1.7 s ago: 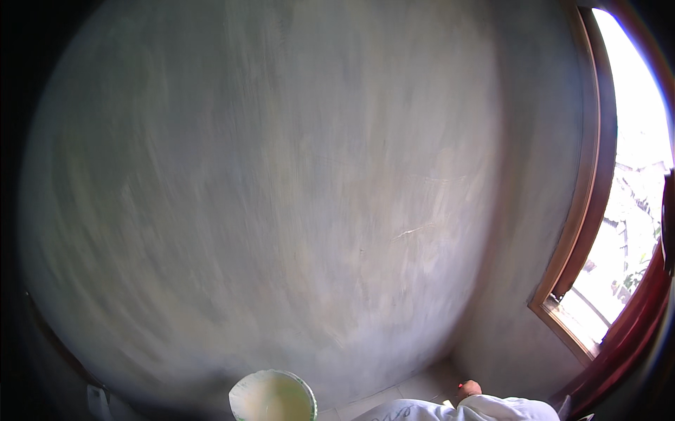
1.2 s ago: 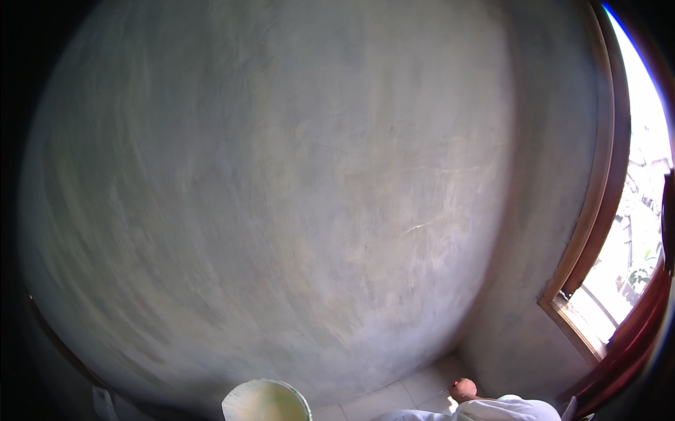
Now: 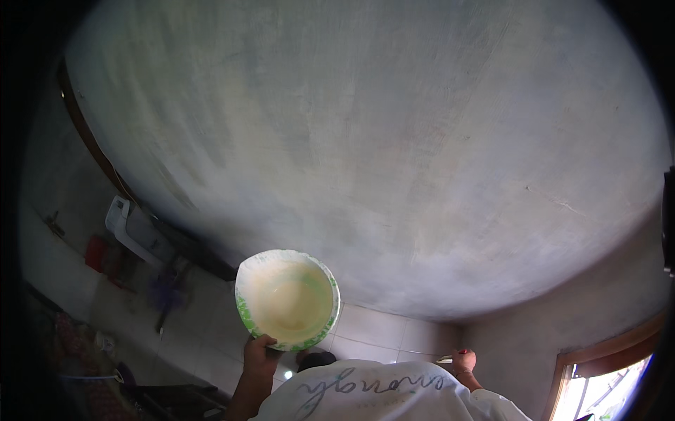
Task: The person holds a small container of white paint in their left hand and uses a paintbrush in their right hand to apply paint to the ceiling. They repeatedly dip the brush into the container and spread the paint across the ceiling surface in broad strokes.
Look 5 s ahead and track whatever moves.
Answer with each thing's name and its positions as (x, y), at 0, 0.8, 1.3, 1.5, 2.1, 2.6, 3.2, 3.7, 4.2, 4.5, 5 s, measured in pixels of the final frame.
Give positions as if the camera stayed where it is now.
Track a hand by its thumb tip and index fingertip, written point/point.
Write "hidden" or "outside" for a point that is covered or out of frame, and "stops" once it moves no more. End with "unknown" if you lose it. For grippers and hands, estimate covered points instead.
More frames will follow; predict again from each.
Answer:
paintbrush with red-tipped handle: (449, 358) (453, 361) (435, 338) (436, 332) (422, 305) (342, 305) (300, 296) (352, 295) (361, 307) (364, 304) (366, 308)
left hand: (271, 340)/(267, 320) (274, 341)/(270, 324) (272, 341)/(264, 323) (270, 339)/(262, 321) (274, 332)/(272, 317) (277, 334)/(275, 319) (278, 336)/(277, 321) (278, 336)/(279, 320) (277, 335)/(278, 317) stops
right hand: (453, 350)/(458, 353) (459, 356)/(461, 359) (437, 332)/(442, 337) (438, 326)/(443, 328) (422, 302)/(424, 303) (344, 308)/(344, 302) (298, 297)/(299, 293) (375, 287)/(364, 284) (379, 306)/(371, 299) (381, 308)/(372, 298) (374, 324)/(378, 305)

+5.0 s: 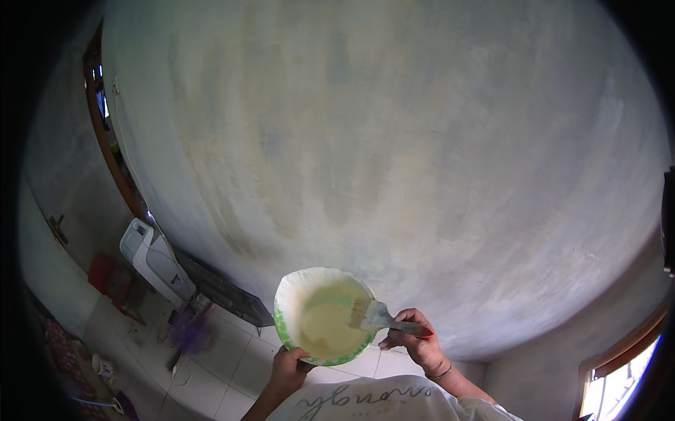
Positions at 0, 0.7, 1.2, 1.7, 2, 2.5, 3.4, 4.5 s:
green plastic paint container: (325, 316) (327, 314) (327, 312) (308, 320) (300, 322) (296, 322) (294, 326) (298, 328)
paintbrush with red-tipped handle: (389, 322) (386, 329) (382, 308) (371, 236) (377, 201) (384, 273) (390, 255) (414, 145)
left hand: (307, 354)/(307, 336) (307, 352)/(308, 335) (310, 349)/(309, 335) (302, 356)/(294, 340) (295, 356)/(285, 342) (291, 354)/(283, 338) (289, 359)/(281, 342) (290, 359)/(286, 347)
right hand: (396, 334)/(398, 320) (384, 347)/(393, 333) (377, 328)/(390, 312) (370, 251)/(369, 238) (381, 208)/(380, 201) (388, 278)/(383, 274) (394, 262)/(391, 260) (415, 161)/(408, 148)

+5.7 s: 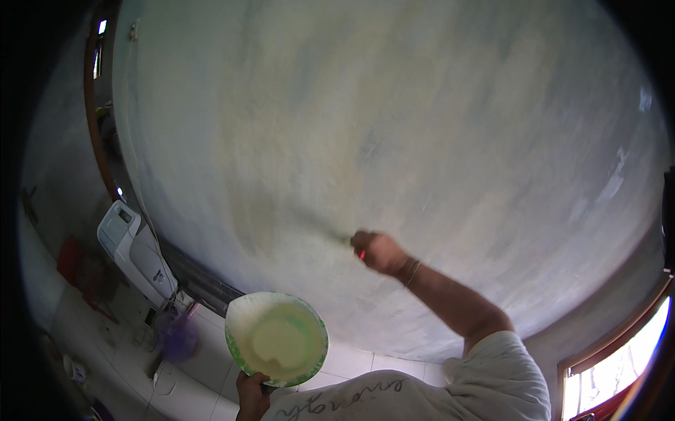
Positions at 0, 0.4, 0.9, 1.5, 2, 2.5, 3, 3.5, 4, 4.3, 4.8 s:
paintbrush with red-tipped handle: (356, 245) (364, 186) (410, 147) (412, 207) (420, 114) (348, 256) (345, 165) (417, 61) (369, 236) (468, 61) (396, 260)
right hand: (359, 253)/(356, 248) (356, 214)/(350, 202) (406, 160)/(409, 149) (408, 207)/(413, 201) (418, 134)/(413, 123) (349, 263)/(348, 262) (342, 195)/(338, 185) (419, 87)/(403, 70) (370, 242)/(364, 239) (456, 84)/(449, 69) (400, 263)/(393, 259)

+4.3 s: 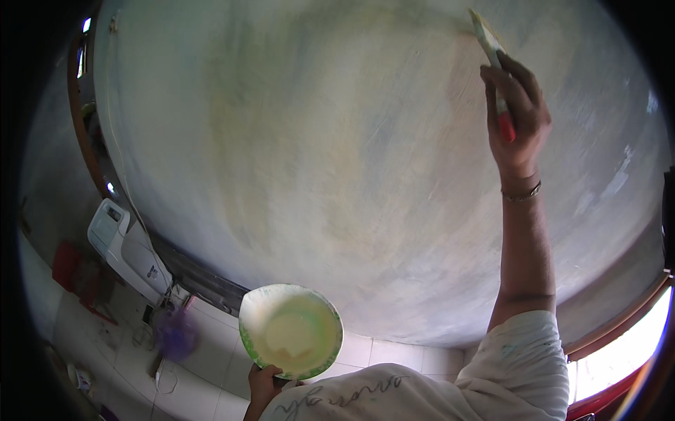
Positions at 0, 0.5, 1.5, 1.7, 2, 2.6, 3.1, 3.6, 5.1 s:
paintbrush with red-tipped handle: (496, 72) (404, 252) (475, 199) (526, 141) (378, 299) (467, 216) (497, 231) (402, 313) (528, 188)
left hand: (278, 369)/(273, 355) (274, 365)/(269, 348) (276, 360)/(270, 345) (278, 363)/(273, 343) (280, 360)/(273, 345) (280, 362)/(272, 343) (275, 359)/(268, 339) (274, 358)/(269, 337) (277, 358)/(275, 338)
right hand: (481, 92)/(477, 78) (408, 255)/(401, 251) (477, 208)/(472, 200) (506, 160)/(508, 154) (383, 301)/(379, 297) (455, 238)/(457, 233) (492, 245)/(492, 242) (406, 319)/(401, 312) (518, 202)/(520, 196)

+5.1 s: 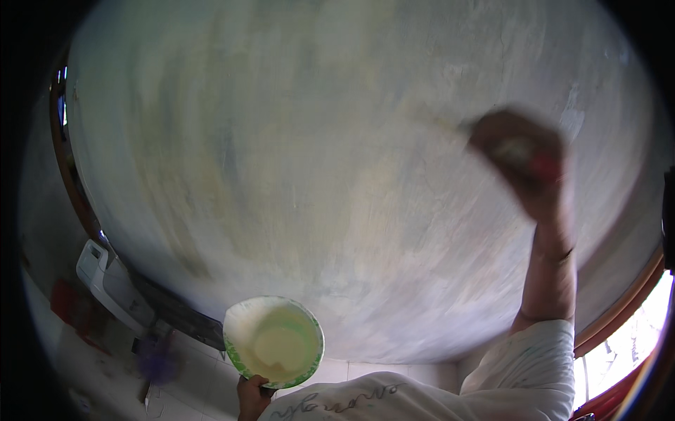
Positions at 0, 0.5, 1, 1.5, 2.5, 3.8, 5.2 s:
paintbrush with red-tipped handle: (485, 138) (497, 25) (392, 151) (378, 229) (336, 224) (360, 77) (328, 236)
left hand: (265, 380)/(261, 360) (264, 379)/(260, 357) (266, 384)/(261, 362) (274, 392)/(268, 375) (261, 388)/(254, 372) stops
right hand: (479, 156)/(479, 147) (476, 42)/(475, 29) (394, 151)/(387, 139) (378, 251)/(377, 244) (345, 228)/(337, 228) (358, 114)/(343, 89) (329, 241)/(325, 234)

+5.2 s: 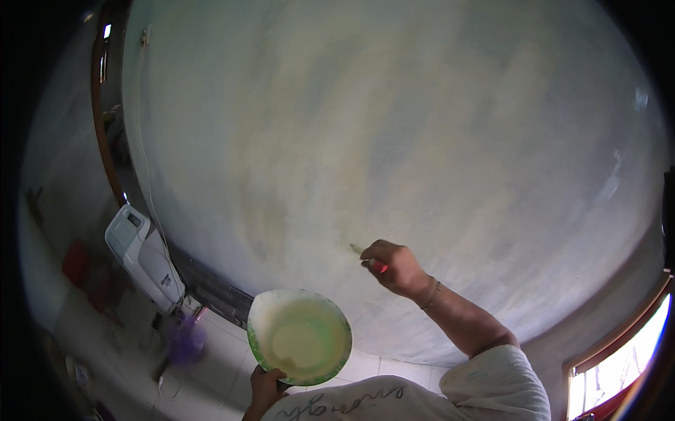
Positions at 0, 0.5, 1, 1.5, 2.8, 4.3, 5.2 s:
green plastic paint container: (299, 337) (309, 311) (310, 312) (315, 305) (301, 316) (301, 318) (307, 320)
paintbrush with red-tipped handle: (367, 258) (322, 303) (353, 281) (354, 327) (366, 275) (363, 262) (385, 266)
left hand: (281, 374)/(277, 360) (292, 351)/(289, 336) (293, 350)/(290, 339) (295, 346)/(291, 330) (288, 351)/(283, 338) stops
right hand: (367, 262)/(365, 256) (318, 310)/(319, 305) (348, 288)/(350, 278) (364, 343)/(349, 332) (371, 282)/(363, 279) (363, 281)/(359, 276) (389, 272)/(384, 270)

